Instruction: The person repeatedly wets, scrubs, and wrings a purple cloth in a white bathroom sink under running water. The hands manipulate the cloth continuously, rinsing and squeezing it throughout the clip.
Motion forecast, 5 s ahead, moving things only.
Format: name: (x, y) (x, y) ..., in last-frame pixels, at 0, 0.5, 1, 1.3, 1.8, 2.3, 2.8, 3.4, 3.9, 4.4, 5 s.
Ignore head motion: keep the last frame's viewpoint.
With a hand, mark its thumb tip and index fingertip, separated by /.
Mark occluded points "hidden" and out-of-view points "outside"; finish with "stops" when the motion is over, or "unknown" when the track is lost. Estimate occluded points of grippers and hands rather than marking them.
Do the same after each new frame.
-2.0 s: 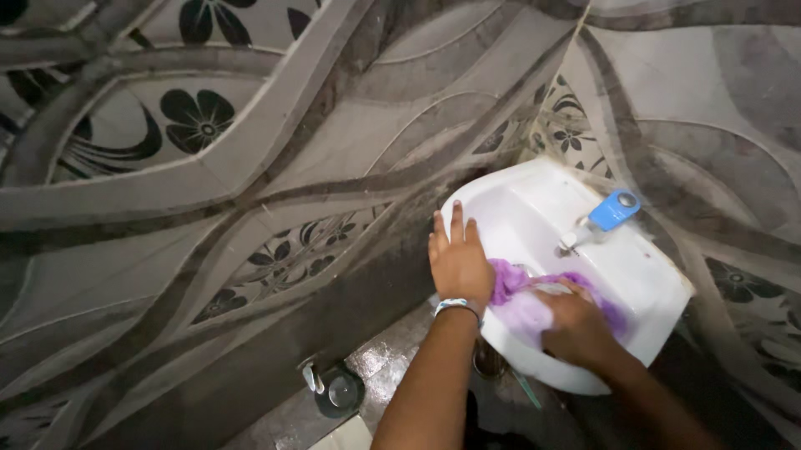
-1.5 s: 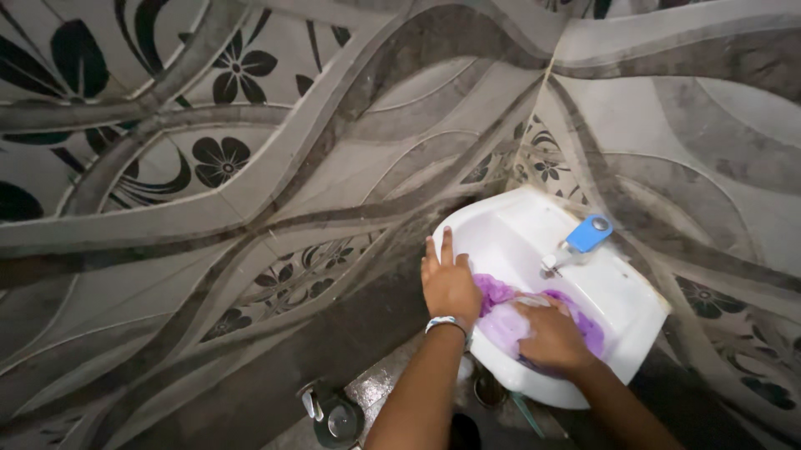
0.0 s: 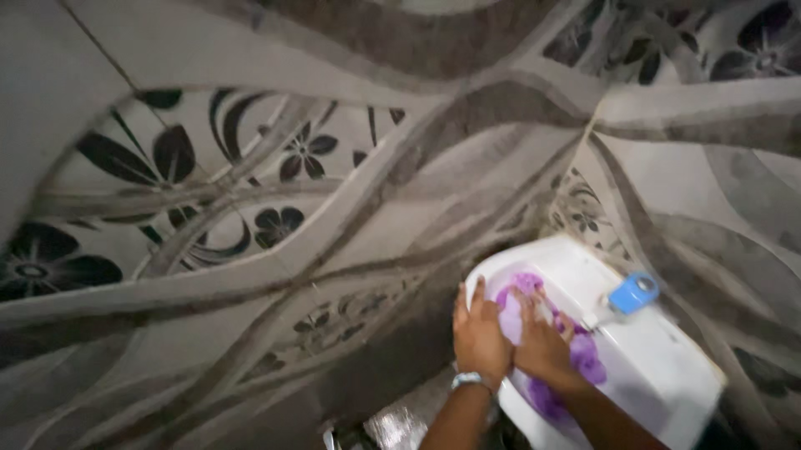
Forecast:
purple cloth: (543, 340) (584, 393) (557, 363) (581, 377) (566, 368) (534, 327) (576, 372) (535, 313) (574, 372) (530, 322) (558, 375)
left hand: (501, 330)/(500, 309) (488, 333)/(501, 325) (495, 332)/(498, 321) (490, 326)/(499, 319) (493, 333)/(501, 328) (494, 331)/(498, 327) (498, 324)/(501, 328) (503, 319)/(497, 319) (493, 323)/(499, 325) (497, 319)/(490, 298) (489, 328)/(498, 322)
right hand: (503, 346)/(516, 289) (589, 435)/(569, 365) (527, 371)/(516, 310) (542, 391)/(520, 332) (576, 392)/(580, 350) (515, 350)/(536, 293) (572, 407)/(563, 345) (531, 369)/(510, 312) (592, 434)/(548, 367) (535, 374)/(518, 308) (577, 421)/(556, 364)

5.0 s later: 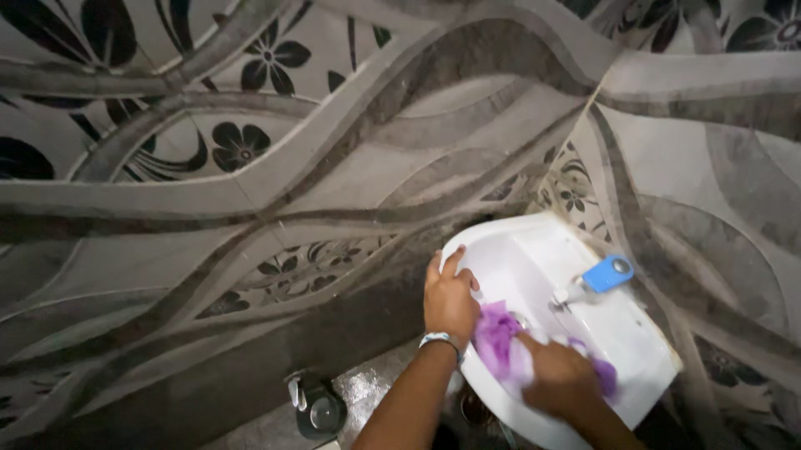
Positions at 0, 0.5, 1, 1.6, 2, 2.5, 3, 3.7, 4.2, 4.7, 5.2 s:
purple cloth: (526, 350) (516, 312) (528, 339) (521, 334) (528, 350) (503, 316) (520, 342) (530, 355) (515, 323) (538, 356) (515, 330)
left hand: (462, 299)/(471, 294) (471, 284)/(470, 283) (466, 294)/(472, 292) (469, 293)/(474, 288) (462, 295)/(478, 293) (472, 291)/(480, 274) (473, 306)/(472, 286) (473, 308)/(473, 270) (480, 305)/(471, 254) (474, 310)/(461, 254) (476, 297)/(461, 251)
right hand: (538, 395)/(525, 340) (493, 349)/(497, 279) (527, 392)/(529, 327) (504, 344)/(505, 304) (558, 378)/(543, 343) (478, 290)/(519, 271) (526, 385)/(517, 335) (525, 389)/(504, 363) (491, 291)/(531, 278) (565, 406)/(544, 355) (479, 319)/(509, 284)

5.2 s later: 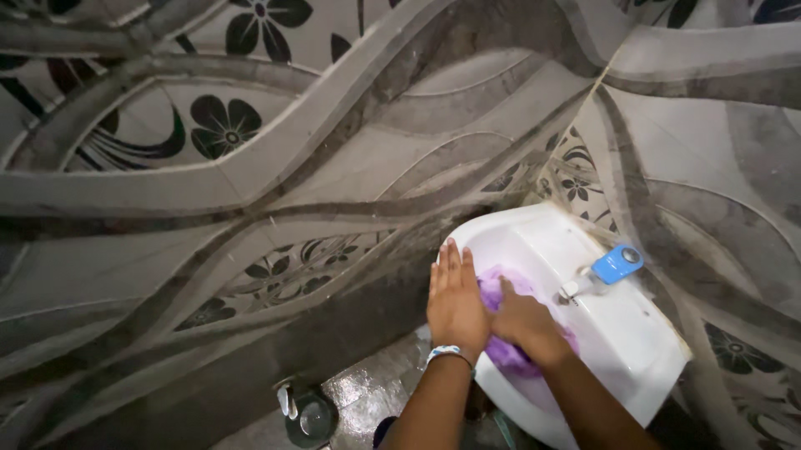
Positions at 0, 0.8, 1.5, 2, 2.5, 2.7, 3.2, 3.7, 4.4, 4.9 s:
purple cloth: (516, 325) (521, 320) (528, 328) (556, 358) (535, 301) (530, 296) (538, 336) (539, 338) (560, 363) (522, 304)
left hand: (478, 293)/(462, 246) (475, 288)/(462, 248) (476, 295)/(466, 246) (481, 292)/(480, 247) (487, 299)/(483, 255) (480, 285)/(481, 248) (475, 282)/(480, 247) (477, 278)/(482, 253) (479, 275)/(483, 260) (483, 272)/(484, 260)
right hand: (479, 315)/(507, 279) (477, 320)/(487, 276) (491, 348)/(496, 278) (531, 367)/(530, 314) (492, 313)/(499, 273) (482, 293)/(494, 256) (549, 352)/(554, 304) (532, 343)/(524, 316) (528, 347)/(521, 308) (492, 318)/(494, 278)

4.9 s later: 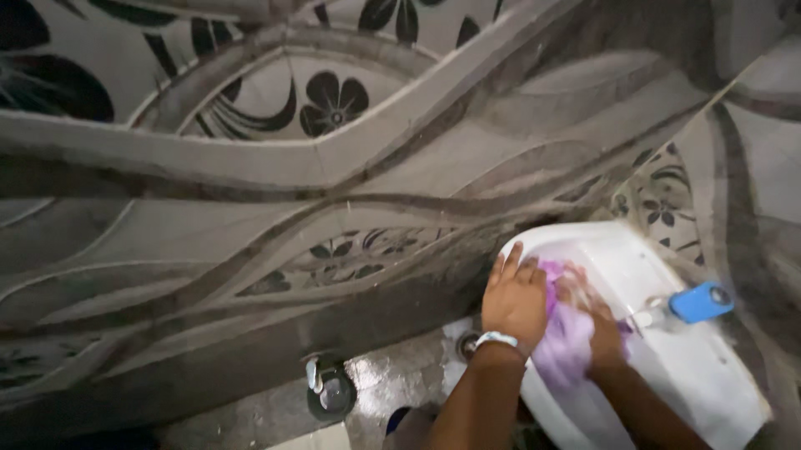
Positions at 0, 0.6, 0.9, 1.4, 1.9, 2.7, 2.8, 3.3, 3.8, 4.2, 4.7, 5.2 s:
purple cloth: (569, 325) (593, 378) (564, 320) (580, 371) (569, 354) (567, 329) (564, 323) (584, 376) (567, 355) (594, 386) (562, 339) (557, 352)
left hand: (539, 286)/(540, 273) (534, 288)/(534, 276) (533, 284)/(534, 275) (529, 291)/(534, 276) (531, 288)/(535, 283) (530, 283)/(531, 264) (530, 284)/(532, 269) (540, 307)/(530, 255) (533, 300)/(528, 258) (529, 309)/(531, 253) (523, 308)/(523, 259) (529, 309)/(525, 259)
right hand: (534, 333)/(542, 292) (600, 392)/(613, 338) (518, 340)/(546, 297) (565, 416)/(580, 348) (520, 339)/(553, 300) (530, 347)/(551, 275) (532, 343)/(541, 279) (605, 423)/(594, 364) (532, 335)/(557, 280) outside/(610, 402) (523, 345)/(562, 300) (566, 360)/(568, 332)

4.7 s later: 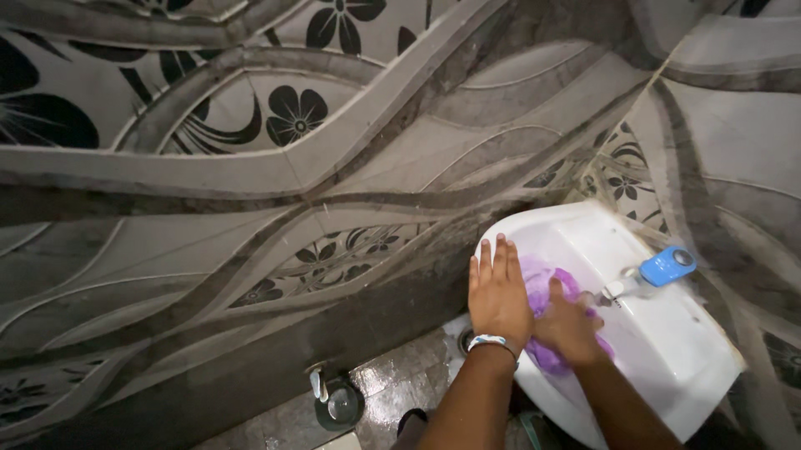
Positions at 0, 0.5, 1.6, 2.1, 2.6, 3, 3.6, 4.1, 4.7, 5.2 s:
purple cloth: (556, 318) (552, 330) (564, 324) (566, 341) (588, 371) (588, 358) (595, 368) (560, 326) (592, 366) (554, 308)
left hand: (511, 290)/(506, 243) (517, 290)/(509, 243) (519, 289)/(514, 250) (536, 331)/(528, 281) (533, 350)/(531, 288) (538, 345)/(534, 287) (538, 345)/(540, 298) (535, 344)/(533, 285) (531, 335)/(528, 279) (532, 332)/(537, 270)
right hand: (518, 327)/(552, 280) (560, 336)/(560, 310) (552, 365)/(554, 321) (543, 353)/(554, 309) (577, 382)/(556, 342) (560, 365)/(545, 318) (589, 386)/(574, 354) (538, 320)/(535, 278) (574, 389)/(574, 343) (513, 302)/(522, 263)

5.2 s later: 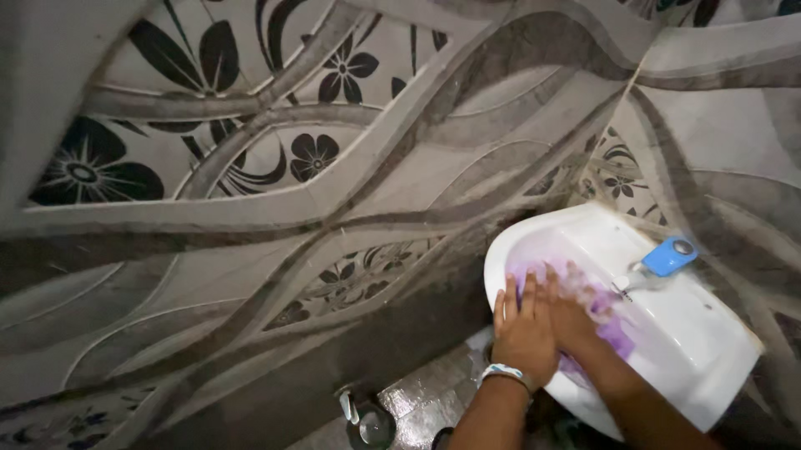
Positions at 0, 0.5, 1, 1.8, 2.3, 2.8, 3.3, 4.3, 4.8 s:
purple cloth: (573, 312) (598, 355) (566, 319) (572, 324) (583, 332) (594, 360) (570, 307) (564, 307) (612, 366)
left hand: (550, 335)/(548, 275) (535, 308)/(501, 265) (536, 286)/(486, 247) (537, 307)/(494, 255) (523, 311)/(491, 257) (527, 311)/(499, 256) (530, 306)/(503, 254) (531, 299)/(500, 249) (526, 305)/(500, 252)
right hand: (532, 310)/(536, 271) (600, 395)/(597, 352) (543, 354)/(548, 338) (549, 350)/(552, 324) (564, 360)/(565, 326) (593, 371)/(577, 339) (565, 351)/(561, 325) (520, 307)/(531, 292) (581, 377)/(592, 361)

